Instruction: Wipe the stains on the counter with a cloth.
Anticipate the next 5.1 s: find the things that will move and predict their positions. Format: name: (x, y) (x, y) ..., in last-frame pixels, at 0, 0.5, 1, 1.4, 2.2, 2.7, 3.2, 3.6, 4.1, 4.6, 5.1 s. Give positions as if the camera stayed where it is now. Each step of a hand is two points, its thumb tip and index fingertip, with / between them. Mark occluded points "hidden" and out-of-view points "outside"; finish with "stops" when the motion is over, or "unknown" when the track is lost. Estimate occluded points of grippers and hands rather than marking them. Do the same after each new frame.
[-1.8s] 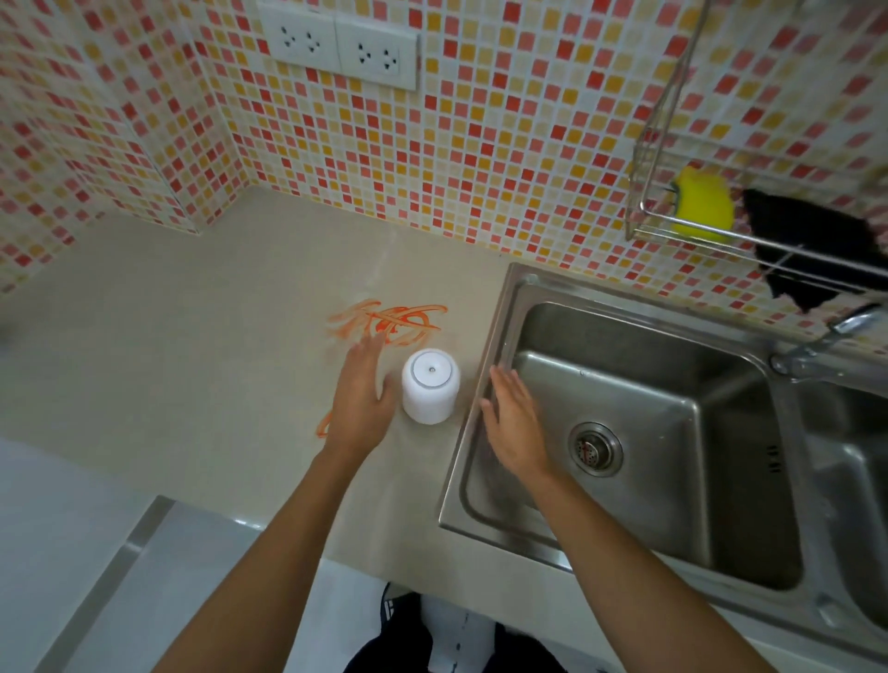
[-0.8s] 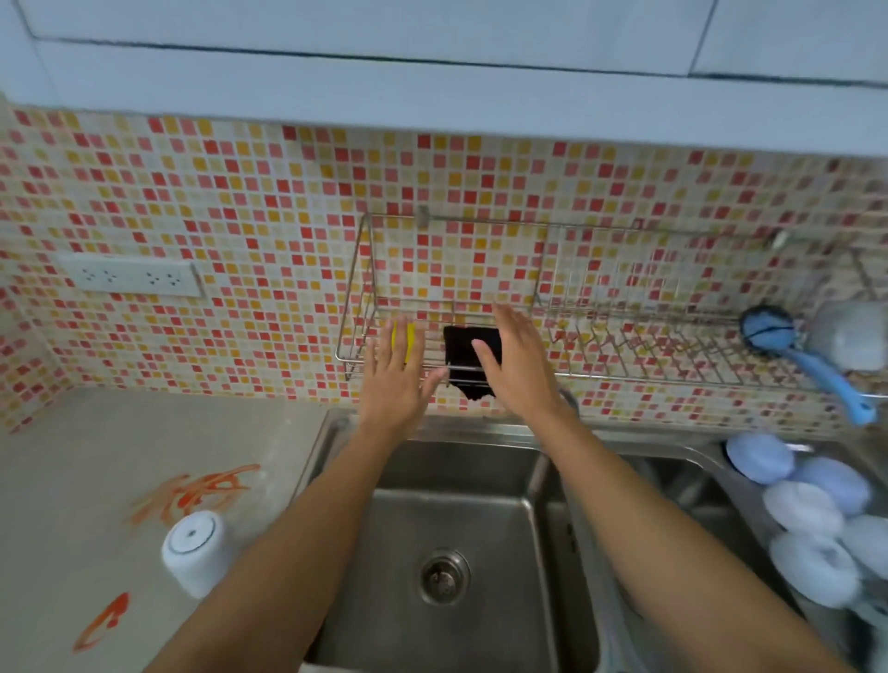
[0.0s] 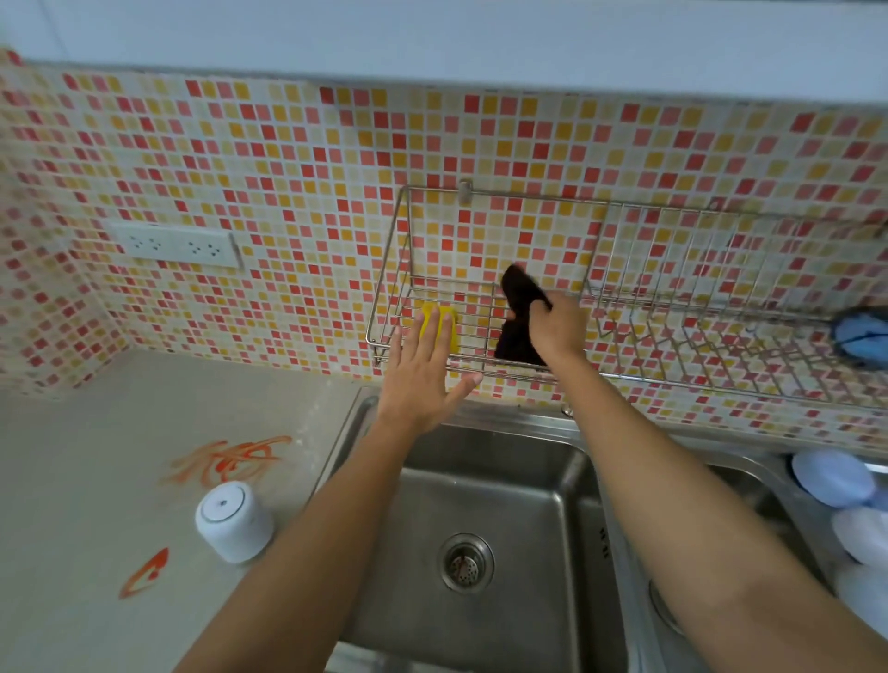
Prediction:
black cloth: (522, 319) (451, 432) (350, 519) (338, 535) (265, 564) (241, 548) (250, 542) (260, 462) (229, 448) (271, 442) (263, 498)
white cylindrical blender: (235, 522) (235, 522) (232, 517) (247, 516) (68, 466) (35, 474) (65, 464) (98, 437) (91, 421) (138, 410) (148, 409)
left hand: (479, 369)/(446, 311) (363, 422)/(339, 369) (246, 546)/(192, 488) (256, 547)/(220, 496) (87, 492)/(27, 451) (61, 491)/outside (88, 476)/(25, 451) (120, 451)/(64, 424) (105, 436)/(57, 408) (149, 423)/(109, 394) (161, 423)/(124, 394)
right hand: (543, 299)/(537, 303) (476, 412)/(450, 407) (386, 463)/(337, 479) (375, 499)/(330, 501) (204, 573)/(229, 539) (182, 550)/(201, 515) (189, 541)/(208, 504) (210, 462)/(225, 438) (187, 444)/(213, 422) (235, 433)/(261, 412) (220, 479)/(256, 455)

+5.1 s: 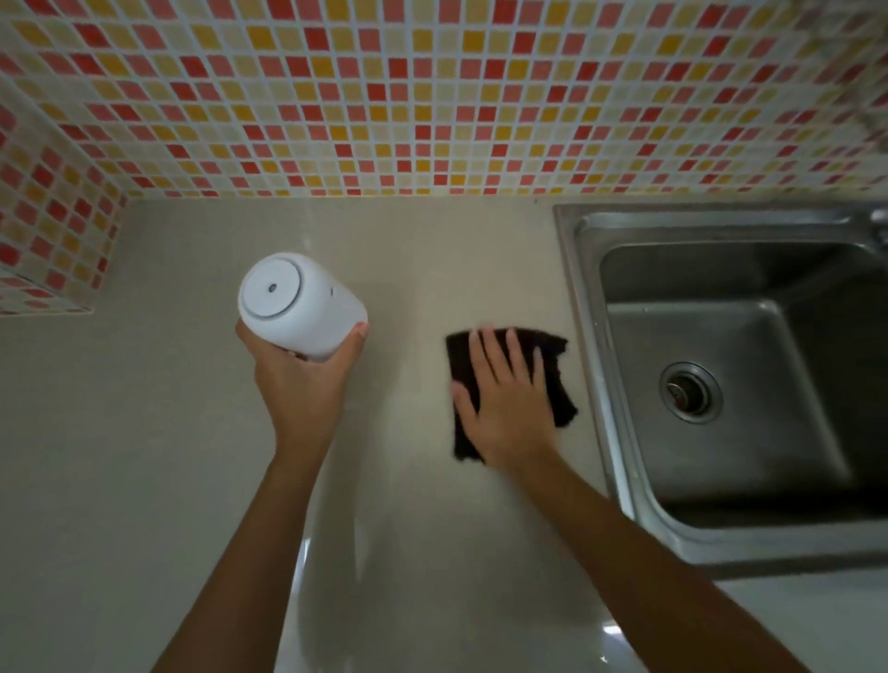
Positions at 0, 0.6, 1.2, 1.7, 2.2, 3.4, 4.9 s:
black cloth: (508, 389) (467, 502) (425, 517) (521, 325) (438, 398) (486, 501) (627, 435)
white cylindrical blender: (300, 305) (274, 315) (214, 327) (261, 348) (275, 325) (348, 349) (421, 384)
left hand: (364, 327)/(264, 290) (342, 337)/(235, 300) (291, 347)/(166, 309) (329, 372)/(218, 329) (343, 348)/(237, 314) (409, 377)/(309, 334) (381, 436)/(317, 364)
right hand: (457, 382)/(478, 336) (398, 510)/(429, 445) (364, 529)/(389, 466) (477, 317)/(497, 283) (382, 399)/(398, 353) (419, 516)/(435, 451) (646, 401)/(639, 374)

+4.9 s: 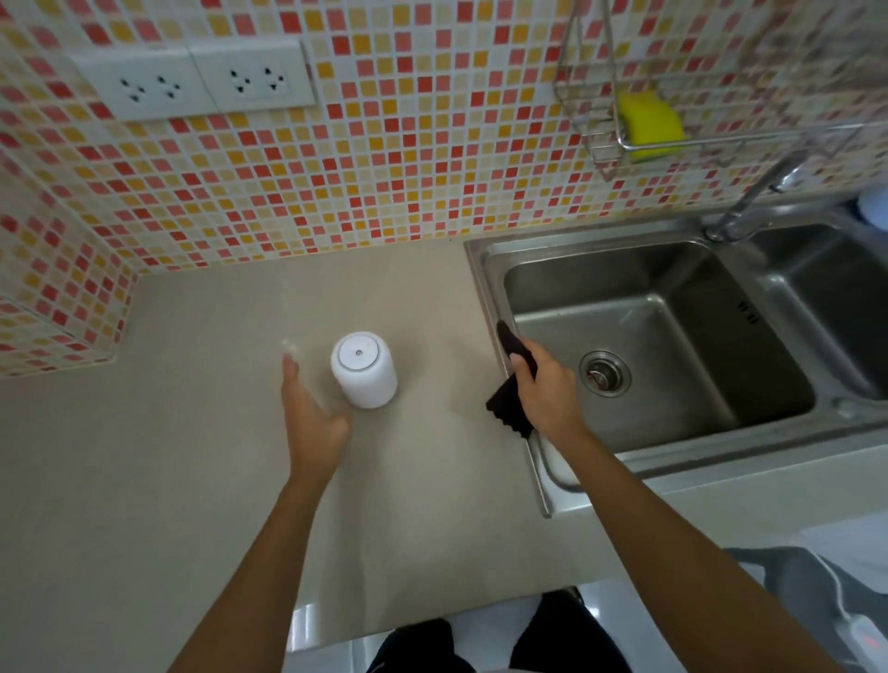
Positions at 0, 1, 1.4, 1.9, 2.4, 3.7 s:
black cloth: (513, 384) (761, 270) (868, 149) (872, 126) outside (739, 118)
left hand: (340, 412)/(289, 364) (761, 238)/(798, 234) (826, 117)/(859, 100) (863, 62)/(887, 46) (859, 28)/(851, 37) (681, 115)/(635, 81)
right hand: (518, 357)/(516, 342) (772, 262)/(753, 218) outside outside/(877, 133) outside (764, 101)/(733, 91)

